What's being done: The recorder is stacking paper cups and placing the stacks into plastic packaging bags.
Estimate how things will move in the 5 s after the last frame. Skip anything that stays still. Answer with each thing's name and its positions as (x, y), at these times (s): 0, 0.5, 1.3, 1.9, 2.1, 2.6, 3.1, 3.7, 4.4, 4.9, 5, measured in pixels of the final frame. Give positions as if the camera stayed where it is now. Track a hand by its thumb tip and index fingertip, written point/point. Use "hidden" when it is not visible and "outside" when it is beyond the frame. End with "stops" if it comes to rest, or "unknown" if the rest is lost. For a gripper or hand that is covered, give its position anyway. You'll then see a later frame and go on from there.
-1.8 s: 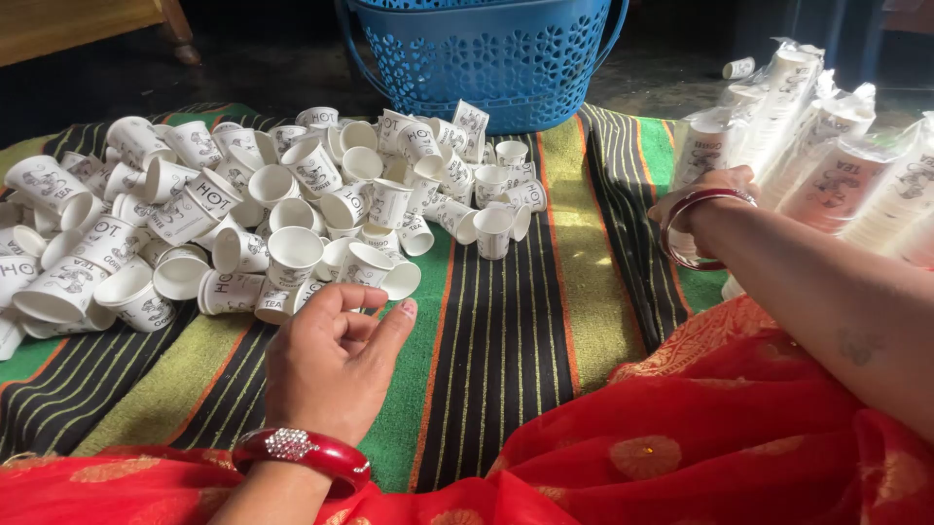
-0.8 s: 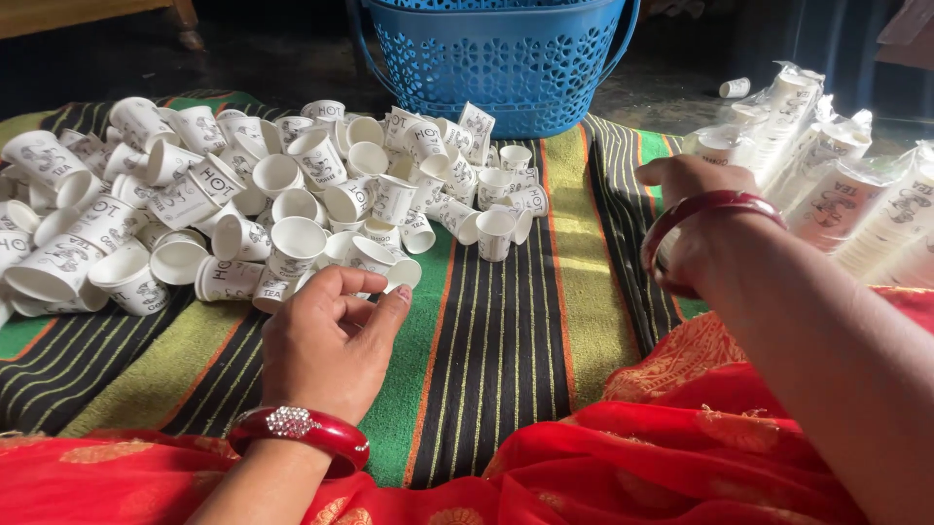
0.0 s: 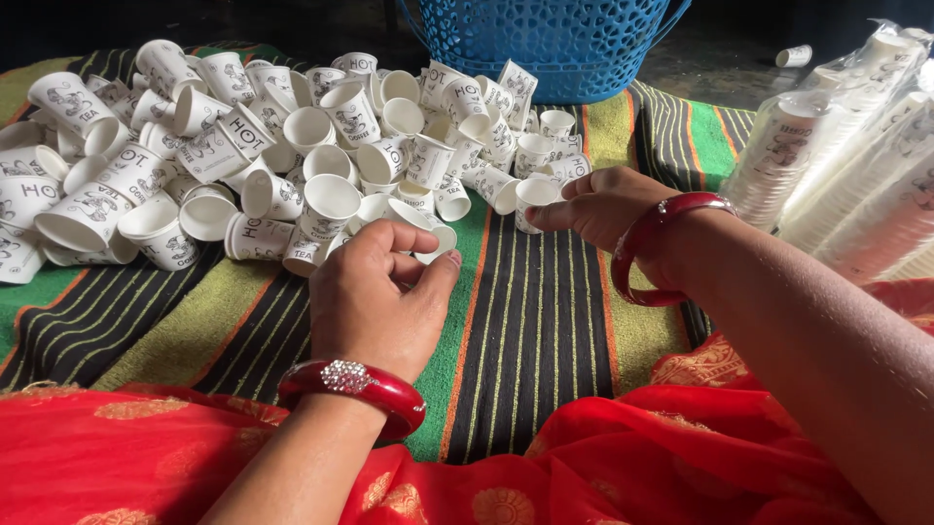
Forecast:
plastic-wrapped stack of paper cups: (773, 160) (773, 160) (773, 160) (795, 197) (792, 200) (775, 183) stops
white printed paper cup: (330, 206) (330, 206) (330, 206) (330, 206) (330, 206) (329, 207) (329, 208) (362, 259) (399, 250) stops
white printed paper cup: (410, 220) (410, 220) (410, 220) (410, 220) (410, 220) (410, 220) (410, 220) (480, 286) (491, 327) (490, 229) (483, 221)
left hand: (451, 256)/(430, 254) (459, 266)/(441, 262) (472, 277)/(453, 269) (496, 275)/(474, 269) (498, 277)/(476, 271) (355, 235)/(340, 236) (332, 248)/(319, 201) (385, 263)/(347, 280) (416, 253)/(377, 216) (408, 226)/(388, 230) (402, 220)/(385, 229)
right hand: (524, 219)/(568, 200) (512, 238)/(557, 208) (502, 264)/(543, 224) (784, 170)/(821, 147) (764, 188)/(779, 139) (509, 285)/(540, 244) (479, 284)/(497, 254) (454, 290)/(476, 241) (493, 349)/(490, 308) (459, 220)/(509, 199) (463, 205)/(514, 189)

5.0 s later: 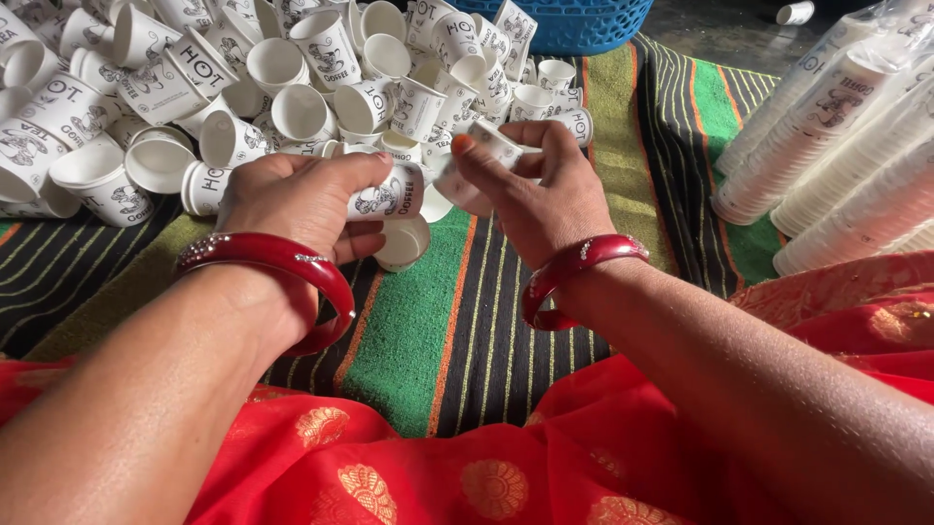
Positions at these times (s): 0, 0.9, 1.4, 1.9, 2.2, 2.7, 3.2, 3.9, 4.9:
white printed paper cup: (384, 191) (387, 181) (393, 180) (406, 177) (371, 164) (352, 156) (351, 157) (355, 157) (358, 167)
white printed paper cup: (479, 166) (457, 160) (448, 163) (431, 170) (392, 158) (368, 149) (367, 151) (371, 151) (373, 161)
white printed paper cup: (401, 241) (401, 241) (401, 241) (401, 241) (401, 241) (405, 224) (423, 225) (461, 183) (470, 160)
left hand: (387, 161)/(367, 173) (378, 142)/(377, 167) (399, 136)/(401, 173) (391, 132)/(398, 170) (360, 120)/(367, 149) (324, 107)/(333, 141) (321, 107)/(334, 140) (324, 109)/(333, 141) (330, 122)/(338, 149)
right hand: (457, 147)/(512, 136) (463, 135)/(489, 145) (453, 141)/(473, 145) (434, 153)/(467, 153) (385, 223)/(451, 157) (396, 344)/(378, 259) (430, 279)/(408, 189) (413, 199)/(473, 191) (462, 133)/(497, 148)

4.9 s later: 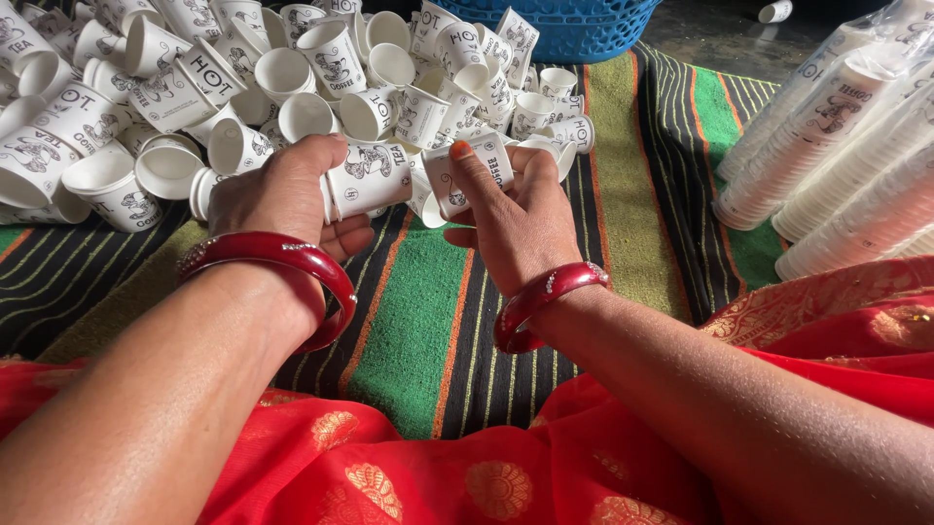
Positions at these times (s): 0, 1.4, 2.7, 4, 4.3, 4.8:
white printed paper cup: (359, 179) (388, 189) (403, 191) (432, 206) (433, 207) (425, 213)
white printed paper cup: (374, 175) (400, 186) (416, 186) (438, 200) (435, 200) (427, 206)
white printed paper cup: (468, 172) (457, 171) (442, 176) (447, 193) (439, 191) (430, 198)
white printed paper cup: (204, 194) (204, 194) (204, 194) (204, 194) (220, 196) (235, 198)
left hand: (331, 136)/(339, 162) (373, 145)/(377, 169) (384, 147)/(402, 181) (359, 194)/(357, 198) (321, 207)/(273, 154) (336, 231)/(289, 178)
right hand: (460, 146)/(494, 159) (446, 151)/(481, 154) (433, 157)/(460, 169) (397, 240)/(432, 183) (400, 246)/(440, 197) (394, 258)/(432, 196)

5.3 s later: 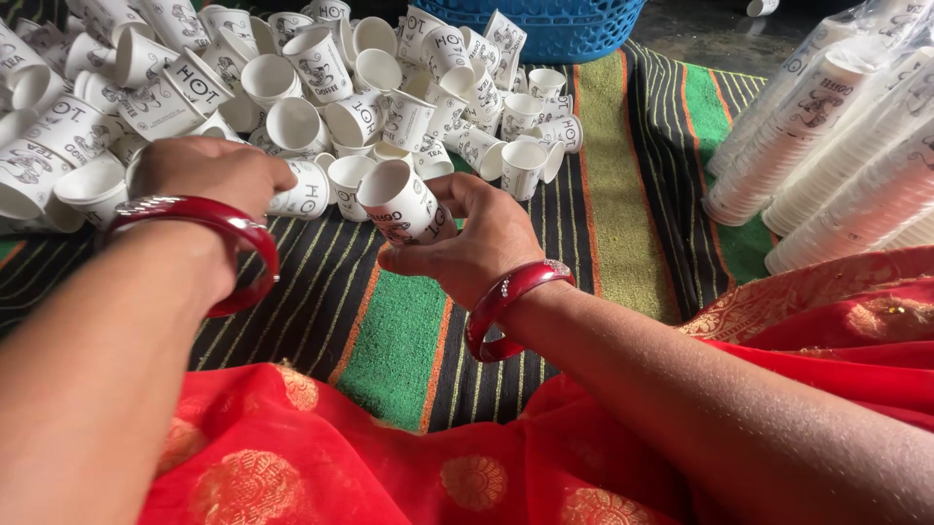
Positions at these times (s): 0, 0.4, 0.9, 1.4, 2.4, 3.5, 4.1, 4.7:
white printed paper cup: (401, 203) (392, 210) (404, 222) (407, 219) hidden hidden hidden hidden
white printed paper cup: (419, 216) (413, 223) (426, 238) (429, 223) hidden hidden hidden hidden
white printed paper cup: (233, 157) (267, 168) (336, 184) (360, 209) (394, 248) (403, 239) (403, 235) (413, 227)
white printed paper cup: (221, 152) (221, 152) (221, 152) (221, 152) (210, 146) (303, 169) (323, 170) (355, 192)
left hand: (290, 174)/(271, 168) (240, 140)/(234, 152) (333, 151)/(327, 164) (357, 179)/(349, 188) (277, 218)/(257, 164) (311, 226)/(295, 154) (343, 143)/(288, 137) (372, 172)/(342, 164)
right hand: (384, 264)/(423, 203) (385, 273)/(418, 210) (390, 285)/(422, 216) (394, 256)/(432, 165) (409, 243)/(447, 178) (417, 236)/(451, 175) (422, 218)/(458, 177) (446, 208)/(472, 187)

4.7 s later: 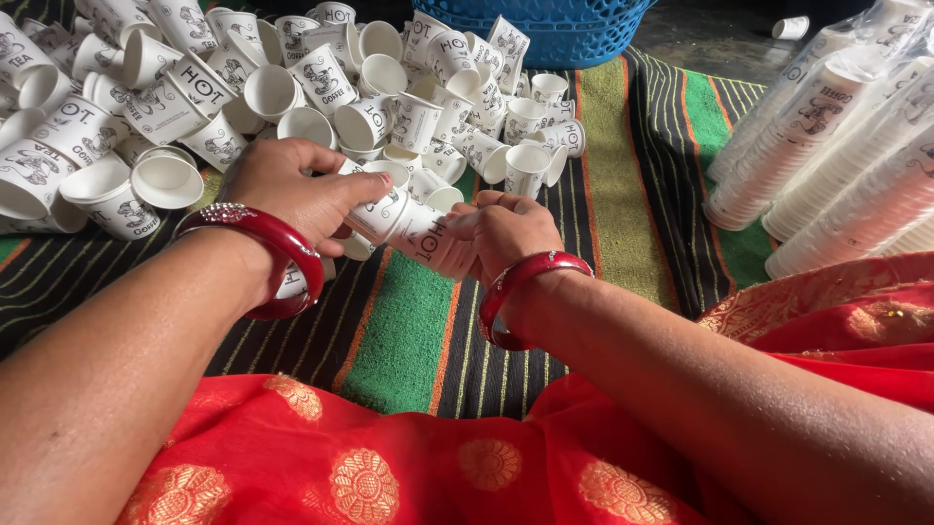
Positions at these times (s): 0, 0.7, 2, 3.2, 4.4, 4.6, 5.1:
white printed paper cup: (426, 238) (434, 245) (435, 246) (434, 244) (444, 244) (443, 245) hidden
white printed paper cup: (371, 204) (412, 235) (413, 231) (411, 231) (424, 233) (423, 235) hidden
white printed paper cup: (296, 277) hidden (315, 300) (345, 156) (385, 188) (387, 194) (407, 207)
left hand: (385, 184)/(355, 175) (420, 215)/(387, 211) (349, 284)/(335, 252) (392, 187)/(332, 144) (431, 202)/(378, 172) (429, 212)/(378, 176) (445, 234)/(410, 194)
right hand: (457, 218)/(480, 197) (458, 214)/(483, 198) (453, 220)/(483, 200) (452, 220)/(483, 198) (461, 217)/(486, 192) (460, 212)/(486, 190) (454, 199)/(461, 199)

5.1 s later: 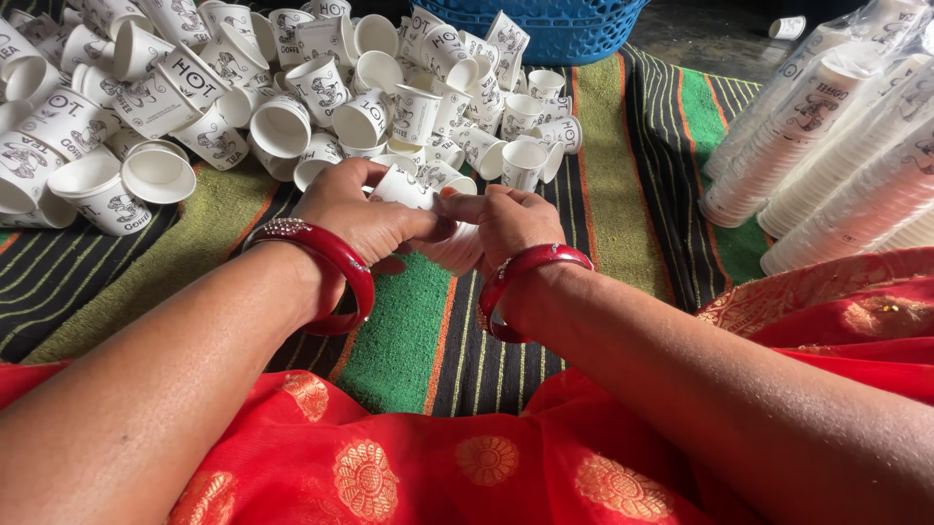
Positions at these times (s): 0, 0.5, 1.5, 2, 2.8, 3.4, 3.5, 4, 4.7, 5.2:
white printed paper cup: (407, 200) (410, 206) (409, 202) (412, 202) (428, 216) (428, 215) (427, 215) (427, 210) (427, 198) (430, 205)
white printed paper cup: (367, 227) (367, 227) (351, 219) (352, 192) (403, 194) (409, 203) (408, 203) (412, 200) (411, 184) (416, 193)
white printed paper cup: (318, 162) (318, 162) (318, 162) (318, 162) (318, 162) (318, 162) (318, 162) (318, 162) (338, 185) (366, 178)
left hand: (444, 229)/(407, 188) (361, 196)/(306, 135) (365, 207)/(350, 188) (383, 231)/(363, 183) (401, 236)/(394, 125) (360, 216)/(358, 152) (341, 213)/(337, 161) (334, 228)/(320, 169) (328, 205)/(301, 149) (369, 218)/(375, 162)
right hand: (452, 193)/(459, 194) (447, 192)/(484, 187) (444, 193)/(484, 187) (453, 193)/(467, 199) (452, 197)/(476, 196) (448, 196)/(492, 191) (447, 197)/(493, 191) (451, 192)/(489, 190) (453, 179)/(496, 176) (445, 187)/(495, 181)

